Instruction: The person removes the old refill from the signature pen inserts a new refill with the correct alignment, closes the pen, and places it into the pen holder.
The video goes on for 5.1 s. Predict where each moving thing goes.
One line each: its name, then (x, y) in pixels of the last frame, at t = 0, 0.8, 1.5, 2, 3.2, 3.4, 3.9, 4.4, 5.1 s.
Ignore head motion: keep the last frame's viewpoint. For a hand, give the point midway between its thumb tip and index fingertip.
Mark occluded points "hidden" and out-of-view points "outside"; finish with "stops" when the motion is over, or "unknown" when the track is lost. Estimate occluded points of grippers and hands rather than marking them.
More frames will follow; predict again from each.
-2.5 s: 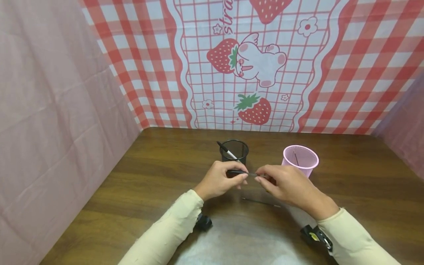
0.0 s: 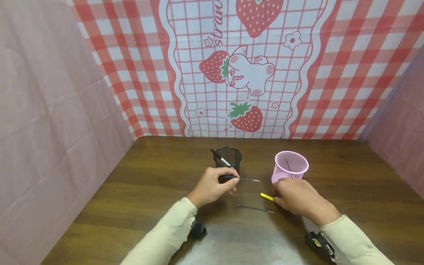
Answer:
yellow pen barrel: (270, 198) (271, 197) (270, 192) (271, 192) (268, 184) (266, 183) (265, 184) (264, 184) (259, 183)
right hand: (279, 200) (280, 200) (278, 197) (279, 196) (275, 189) (273, 188) (271, 187) (269, 186) (264, 184)

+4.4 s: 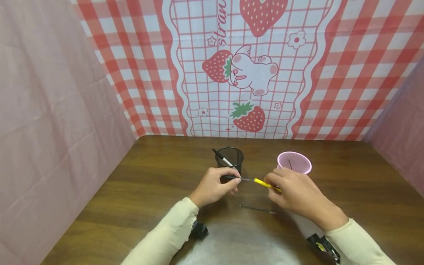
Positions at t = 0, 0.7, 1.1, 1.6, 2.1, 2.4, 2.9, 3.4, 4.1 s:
yellow pen barrel: (266, 185) (262, 183) stops
right hand: (272, 187) (267, 185) stops

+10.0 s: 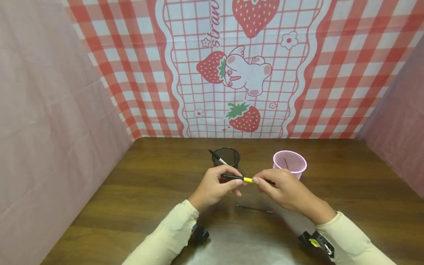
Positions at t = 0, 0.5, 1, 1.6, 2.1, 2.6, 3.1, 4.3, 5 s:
black pen grip section: (233, 177) (229, 174) (225, 170) (228, 172) (228, 172) (231, 174) (227, 171) stops
left hand: (245, 179) (243, 176) (239, 172) (241, 173) stops

